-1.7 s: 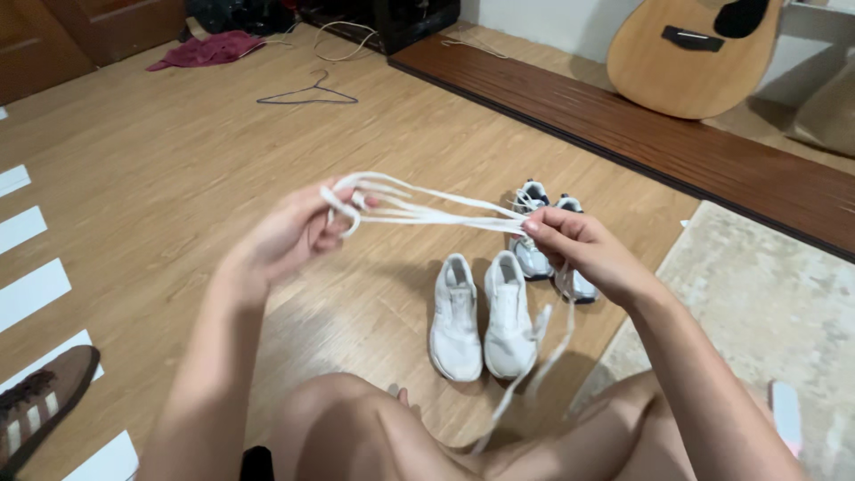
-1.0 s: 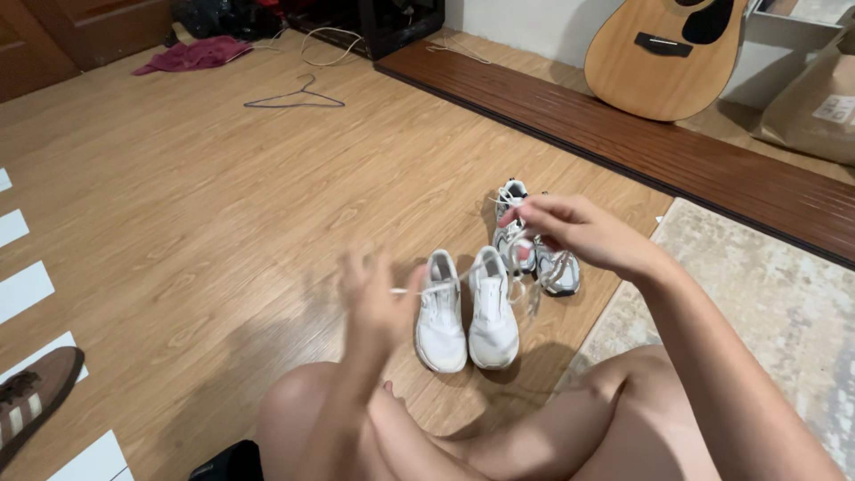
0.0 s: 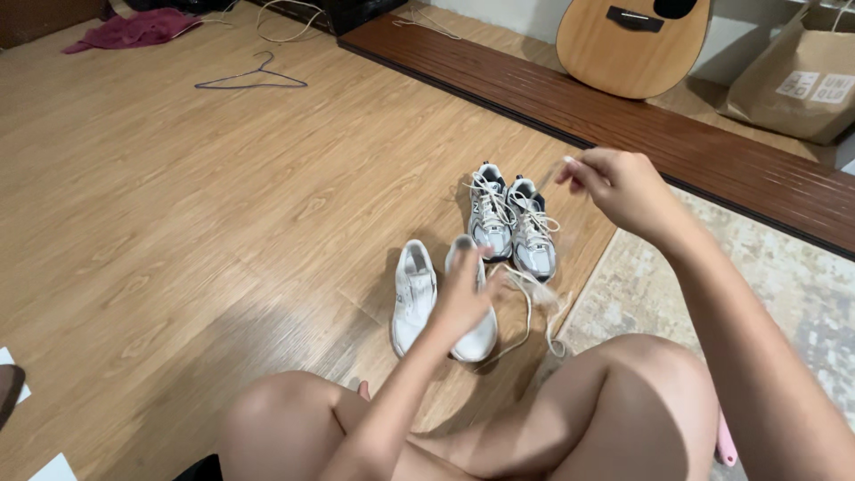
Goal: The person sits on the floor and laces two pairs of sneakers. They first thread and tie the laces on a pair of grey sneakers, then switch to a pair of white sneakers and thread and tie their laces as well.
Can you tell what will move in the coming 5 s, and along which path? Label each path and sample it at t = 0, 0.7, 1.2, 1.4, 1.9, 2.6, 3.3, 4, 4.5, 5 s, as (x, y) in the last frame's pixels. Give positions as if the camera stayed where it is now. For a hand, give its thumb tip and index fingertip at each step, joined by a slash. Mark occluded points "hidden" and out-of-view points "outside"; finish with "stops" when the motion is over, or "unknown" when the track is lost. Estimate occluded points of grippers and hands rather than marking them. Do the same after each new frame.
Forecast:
white sneaker: (414, 299) (414, 299) (414, 299) (414, 299) (414, 299) (414, 299) (414, 299) (414, 299) (413, 292) (388, 267)
white shoelace: (545, 187) (485, 205) (416, 215) (403, 220) (474, 230) (475, 250) (498, 260) (620, 216) (552, 242) (514, 294)
left hand: (504, 274)/(489, 245) (327, 218)/(339, 237) (90, 263)/(103, 279) (57, 296)/(77, 299) (465, 229)/(463, 206) (467, 236)/(483, 229) (500, 225)/(514, 210) (380, 323)/(386, 296) (460, 300)/(431, 262) (409, 296)/(371, 267)
right hand: (568, 173)/(560, 182) (598, 183)/(611, 216) (656, 164)/(666, 197) (638, 161)/(630, 187) (500, 228)/(480, 219) (497, 237)/(478, 220) (518, 230)/(507, 246) (685, 122)/(671, 117) (594, 164)/(579, 153) (531, 258)/(520, 256)

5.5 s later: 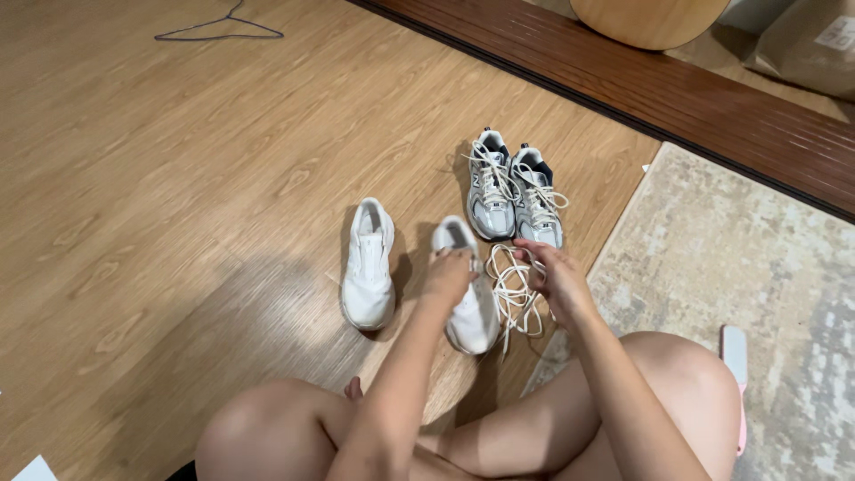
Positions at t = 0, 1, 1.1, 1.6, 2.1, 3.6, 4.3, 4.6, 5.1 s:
white sneaker: (468, 289) (439, 310) (439, 310) (437, 309) stops
left hand: (475, 275)/(468, 259) (435, 284)/(436, 275) (434, 284)/(437, 274) (438, 282)/(436, 273) (440, 283)/(438, 276) (435, 329)/(424, 326) (435, 329)/(430, 324) stops
right hand: (533, 250)/(515, 244) (465, 318)/(468, 313) (466, 318)/(468, 313) (457, 323)/(460, 317) (457, 323)/(458, 317) (453, 325)/(452, 324) stops

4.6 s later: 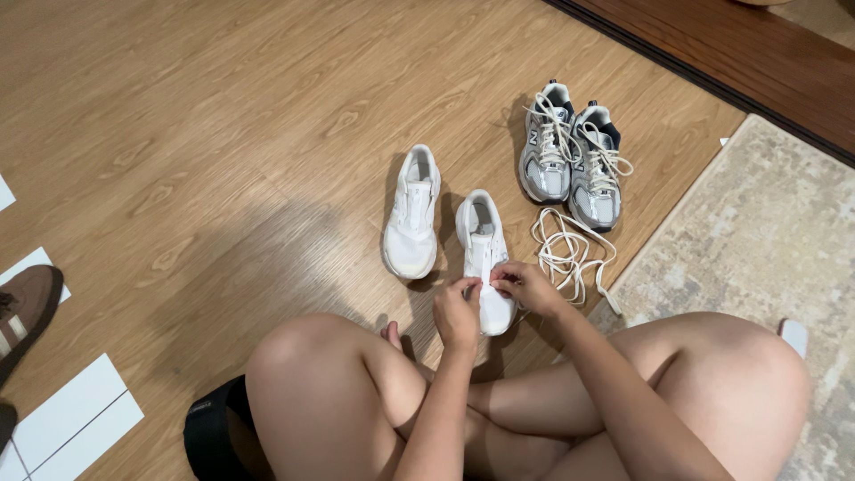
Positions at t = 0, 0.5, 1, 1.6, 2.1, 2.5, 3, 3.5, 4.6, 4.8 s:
white sneaker: (485, 261) (482, 260) (483, 263) (479, 258) (519, 189) (538, 214) (550, 218) (540, 221) stops
white shoelace: (554, 261) (552, 261) (553, 261) (553, 261) (528, 234) (533, 262) (534, 269) (531, 263) (517, 267) (512, 264)
left hand: (479, 286)/(476, 282) (480, 287)/(475, 283) (476, 286)/(457, 279) (464, 276)/(460, 281) (482, 235)/(474, 235) (512, 270)/(507, 253) (524, 279)/(509, 268) (503, 263)/(492, 258) (508, 277)/(475, 248) (518, 268)/(498, 256)
right hand: (494, 286)/(493, 284) (492, 284)/(491, 283) (501, 277)/(504, 272) (493, 286)/(503, 274) (526, 245)/(534, 232) (537, 273)/(544, 255) (550, 279)/(552, 265) (553, 267)/(548, 263) (504, 308)/(602, 209) (504, 309)/(602, 214)

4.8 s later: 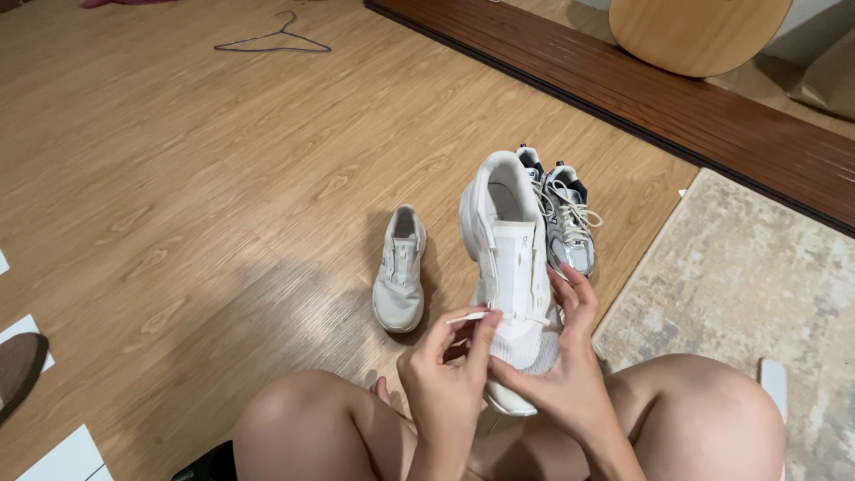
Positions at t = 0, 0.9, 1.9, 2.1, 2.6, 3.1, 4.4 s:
white sneaker: (510, 273) (510, 271) (479, 293) (480, 300) (484, 299) (484, 302) (485, 338)
white shoelace: (492, 315) (471, 309) (529, 310) (530, 315) (471, 325) (428, 305) (467, 326)
left hand: (497, 318)/(479, 308) (475, 311)/(461, 302) (456, 310)/(447, 310) (452, 317)/(442, 319) (407, 320)/(403, 323) (308, 259)/(307, 262) (348, 187)/(336, 173)
right hand: (487, 358)/(569, 267) (479, 382)/(557, 271) (460, 365)/(497, 289) (463, 364)/(495, 298) (462, 347)/(523, 309) (463, 340)/(502, 323) (555, 299)/(579, 315)

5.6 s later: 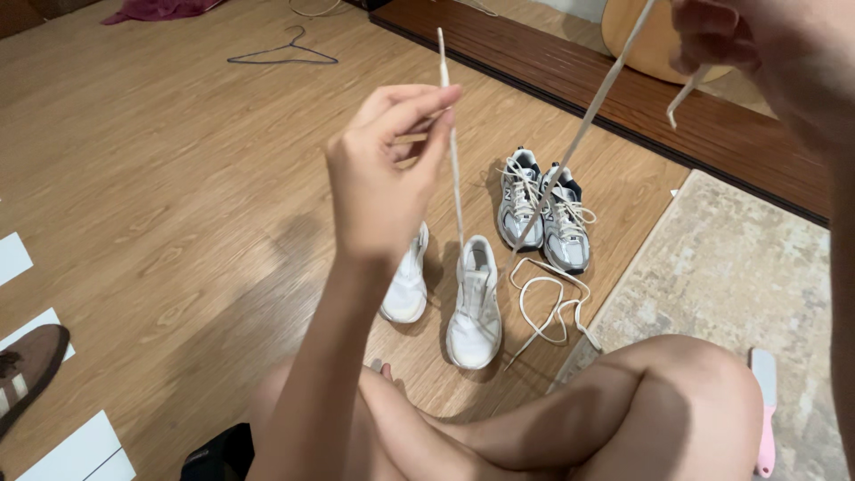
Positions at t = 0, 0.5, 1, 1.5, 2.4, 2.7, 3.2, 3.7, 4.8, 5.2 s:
white sneaker: (474, 305) (474, 305) (474, 305) (483, 287) (484, 304) stops
white shoelace: (501, 254) (474, 210) (450, 226) (464, 211) (429, 237) (441, 240) (464, 212) (497, 154) (527, 138) (523, 143)
left hand: (450, 113)/(457, 86) (491, 111)/(495, 92) (457, 110)/(463, 97) (510, 117)/(469, 75) (379, 24)/(364, 19) outside/(378, 1) outside outside outside outside
right hand: outside/(695, 28) (504, 109)/(490, 119) (585, 245)/(576, 233) (450, 356)/(499, 310) (487, 324)/(487, 317) (534, 237)/(525, 246) (564, 4)/(553, 52) outside outside outside

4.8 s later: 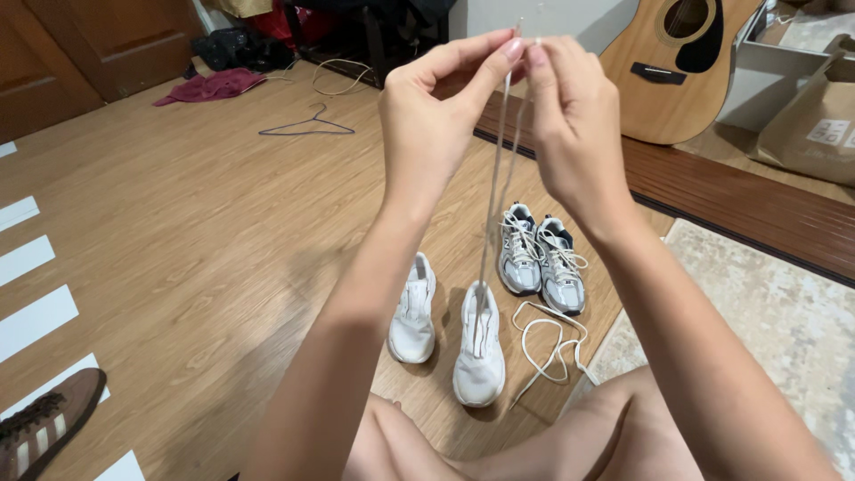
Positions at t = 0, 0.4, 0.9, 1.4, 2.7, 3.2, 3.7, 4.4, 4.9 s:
white shoelace: (493, 200) (492, 204) (489, 201) (486, 204) (506, 210) (506, 217) (511, 269) (450, 307) (476, 257)
left hand: (507, 53)/(505, 33) (504, 50)/(509, 34) (503, 53)/(508, 37) (441, 102)/(448, 79) (476, 372)/(475, 357) (477, 370)/(473, 356) (451, 345)/(450, 346) (440, 252)/(450, 255) (465, 129)/(479, 155)
right hand: (534, 49)/(517, 59) (515, 61)/(502, 79) (512, 67)/(492, 54) (509, 43)/(493, 55) unknown

